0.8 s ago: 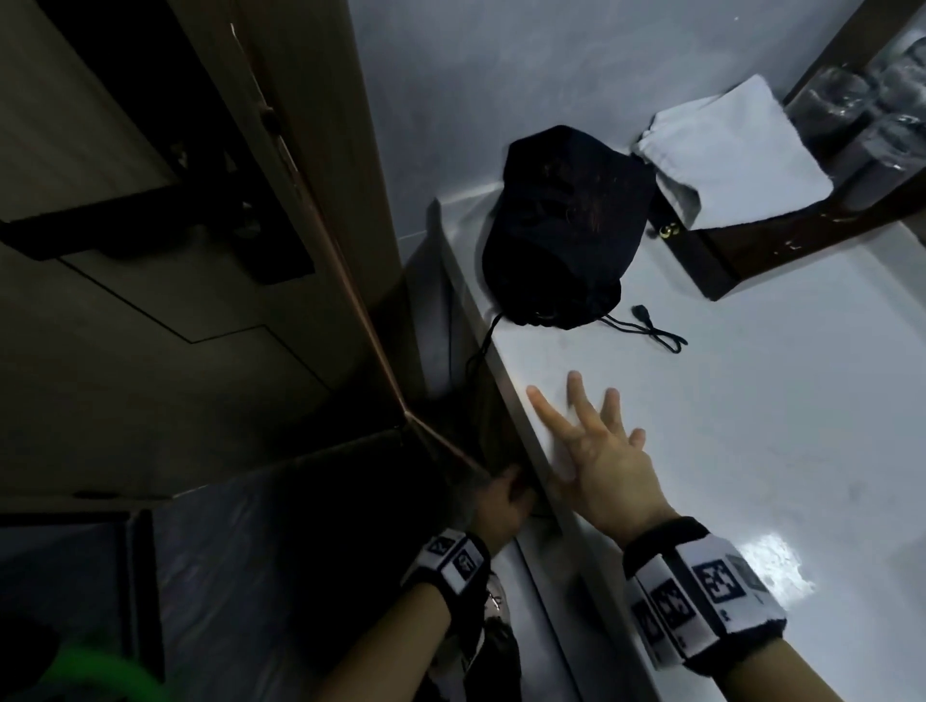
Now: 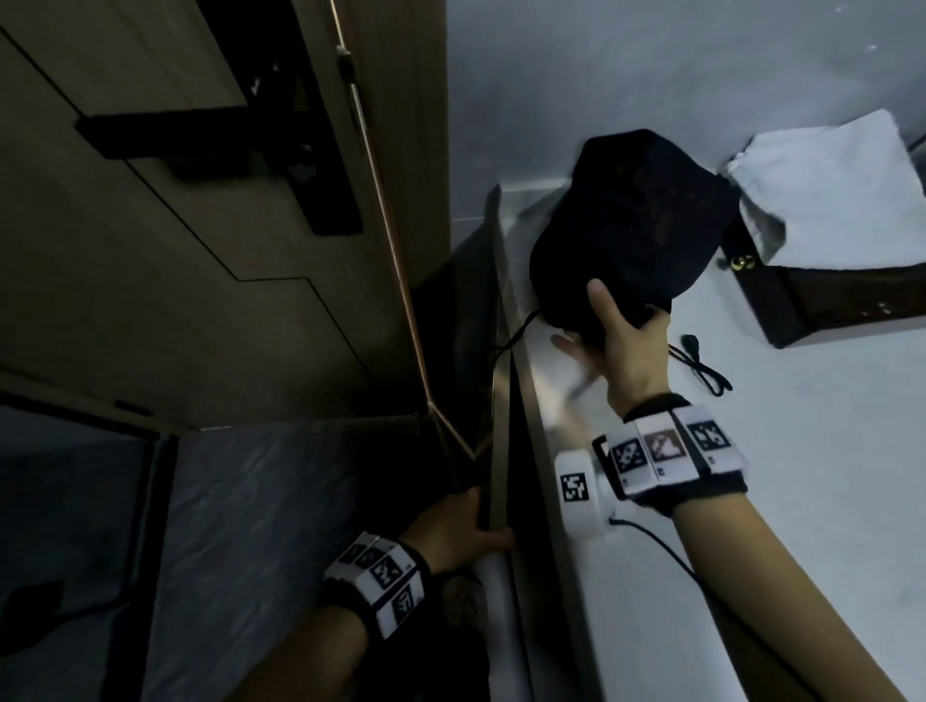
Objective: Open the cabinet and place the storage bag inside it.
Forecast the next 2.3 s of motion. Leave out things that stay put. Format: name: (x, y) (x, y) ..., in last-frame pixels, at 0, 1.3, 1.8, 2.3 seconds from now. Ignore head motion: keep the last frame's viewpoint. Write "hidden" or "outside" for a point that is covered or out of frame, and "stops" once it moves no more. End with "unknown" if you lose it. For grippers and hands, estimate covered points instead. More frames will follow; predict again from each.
wooden cabinet door: (499, 456) hidden hidden (392, 355)

